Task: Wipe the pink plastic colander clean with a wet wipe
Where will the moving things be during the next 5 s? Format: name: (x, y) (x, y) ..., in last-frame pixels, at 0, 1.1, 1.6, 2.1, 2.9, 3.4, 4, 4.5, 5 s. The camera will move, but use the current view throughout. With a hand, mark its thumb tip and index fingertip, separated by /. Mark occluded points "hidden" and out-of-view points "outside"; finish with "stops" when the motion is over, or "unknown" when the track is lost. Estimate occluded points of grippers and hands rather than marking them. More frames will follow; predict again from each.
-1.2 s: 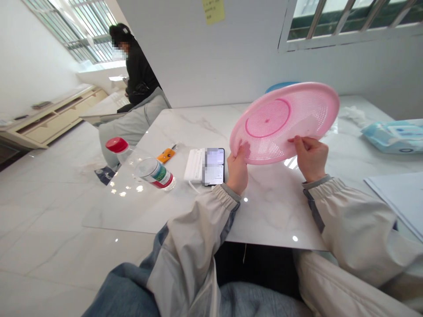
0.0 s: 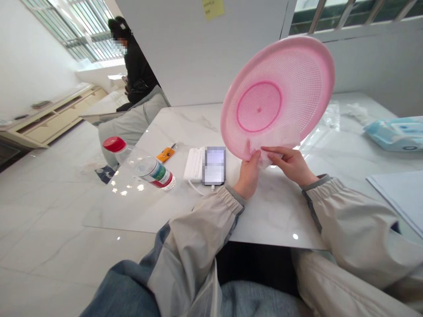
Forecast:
pink plastic colander: (274, 102) (286, 102) (289, 114) (287, 117) (285, 108) (282, 108) (279, 110) (281, 111) (278, 113)
white wet wipe: (279, 144) (294, 137) (307, 130) (301, 136) (283, 147) (284, 142) (281, 148) (283, 148) (280, 151)
left hand: (259, 149)/(259, 142) (261, 146)/(255, 138) (269, 158)/(258, 141) (271, 161)/(255, 141) (270, 152)/(258, 140) (269, 153)/(262, 141) (268, 156)/(268, 148) (269, 155)/(269, 152) (268, 153)/(267, 152)
right hand: (266, 155)/(261, 149) (286, 146)/(280, 138) (300, 139)/(305, 120) (291, 142)/(289, 136) (274, 148)/(273, 147) (277, 146)/(275, 145) (289, 137)/(288, 126) (292, 138)/(283, 139) (286, 143)/(278, 144)

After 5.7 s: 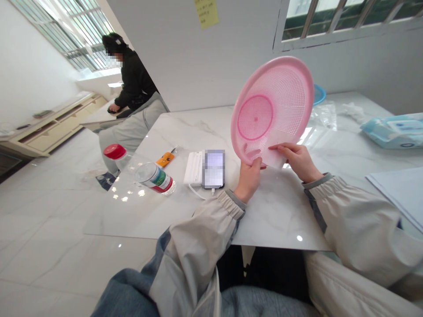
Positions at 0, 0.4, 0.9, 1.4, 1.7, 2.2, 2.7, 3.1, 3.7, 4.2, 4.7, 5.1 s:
pink plastic colander: (270, 113) (268, 112) (264, 112) (263, 111) (265, 109) (272, 107) (284, 102) (303, 92) (291, 98) (277, 105) (275, 106) (266, 109)
white wet wipe: (276, 152) (273, 154) (268, 157) (266, 160) (265, 160) (265, 157) (269, 151) (277, 146) (275, 148) (271, 148) (268, 150) (260, 152)
left hand: (263, 155)/(261, 151) (263, 156)/(261, 149) (262, 153)/(262, 147) (265, 148)/(264, 148) (263, 154)/(261, 150) (259, 155)/(260, 150) (269, 151)/(260, 145) (267, 154)/(257, 150) (270, 158)/(271, 164) (261, 150)/(260, 155) (286, 161)/(288, 175) (267, 153)/(276, 157)
right hand: (276, 148)/(271, 149) (272, 151)/(267, 150) (268, 154)/(263, 152) (265, 159)/(257, 153) (266, 156)/(256, 152) (270, 149)/(266, 145) (275, 147)/(272, 142) (284, 141)/(280, 136) (284, 142)/(281, 137) (285, 145)/(279, 140) (282, 146)/(276, 140) (273, 150)/(267, 145)

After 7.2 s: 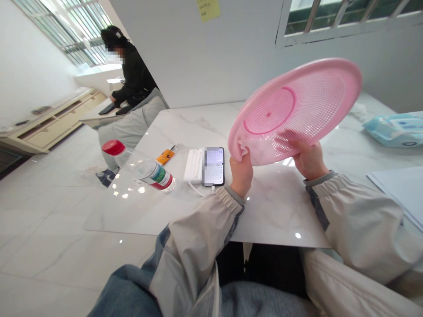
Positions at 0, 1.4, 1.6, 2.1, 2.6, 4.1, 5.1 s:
pink plastic colander: (290, 112) (287, 109) (294, 123) (287, 112) (279, 108) (282, 97) (276, 110)
white wet wipe: hidden hidden (256, 155) (257, 154) (257, 154) (252, 147) (269, 148)
right hand: (289, 136)/(289, 130) (282, 138)/(275, 134) (295, 133)/(297, 129) (289, 134)/(281, 131) (272, 147)/(266, 142) (269, 153)/(257, 143) (282, 145)/(279, 137)

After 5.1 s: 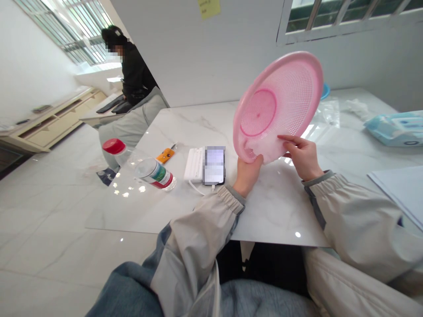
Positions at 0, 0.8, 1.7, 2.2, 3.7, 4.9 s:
pink plastic colander: (276, 108) (241, 116) (279, 106) (286, 109) (293, 108) (284, 113)
white wet wipe: (269, 147) (264, 144) (275, 148) (277, 147) (281, 147) (291, 146)
left hand: (265, 155)/(256, 144) (253, 152)/(250, 153) (272, 157)/(269, 147) (258, 147)/(255, 141) (262, 154)/(258, 143) (262, 157)/(260, 147)
right hand: (282, 144)/(279, 136) (283, 137)/(278, 140) (277, 148)/(274, 134) (279, 145)/(283, 129) (283, 146)/(288, 130) (292, 139)/(298, 123)

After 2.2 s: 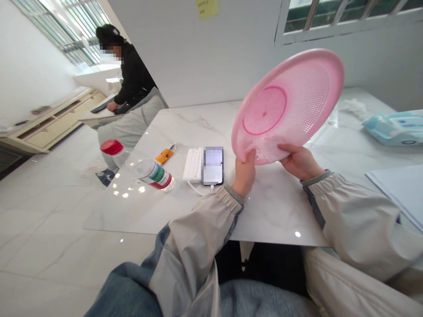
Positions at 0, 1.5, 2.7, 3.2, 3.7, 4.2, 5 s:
pink plastic colander: (284, 108) (290, 108) (282, 113) (295, 110) (290, 111) (290, 107) (290, 112)
white wet wipe: (276, 147) (279, 147) (289, 145) (285, 146) (283, 147) (280, 147) (294, 140)
left hand: (256, 147)/(253, 141) (261, 154)/(256, 143) (260, 157)/(259, 147) (261, 154)/(261, 146) (264, 154)/(261, 146) (267, 152)/(263, 144) (251, 146)/(248, 136)
right hand: (277, 145)/(281, 129) (282, 146)/(286, 130) (291, 139)/(296, 122) (288, 139)/(293, 128) (286, 137)/(292, 130) (282, 139)/(289, 131) (292, 134)/(299, 127)

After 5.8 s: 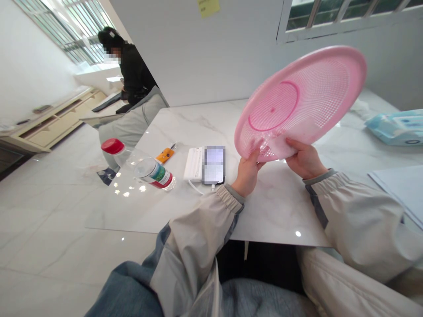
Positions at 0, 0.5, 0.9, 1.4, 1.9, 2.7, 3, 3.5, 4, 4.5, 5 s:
pink plastic colander: (295, 105) (297, 105) (301, 104) (297, 105) (296, 103) (296, 104) (293, 111) (287, 106) (285, 111) (279, 108) (277, 105)
white wet wipe: (286, 143) (284, 145) (287, 143) (286, 144) (285, 144) (286, 143) (300, 136) (288, 141) (290, 140) (283, 144) (280, 146)
left hand: (261, 146)/(259, 136) (270, 151)/(269, 144) (277, 154)/(277, 150) (285, 163)/(286, 157) (284, 162)/(285, 155) (277, 157)/(277, 151) (257, 146)/(256, 141) (264, 151)/(263, 141) (258, 147)/(255, 141) (256, 148)/(255, 140) (261, 148)/(261, 141)
right hand: (286, 139)/(293, 128) (286, 139)/(292, 131) (288, 138)/(295, 130) (286, 138)/(291, 129) (286, 139)/(291, 131) (287, 138)/(293, 129) (293, 135)/(302, 129) (286, 139)/(290, 132) (286, 139)/(295, 132) (283, 139)/(287, 134) (279, 142)/(281, 136)

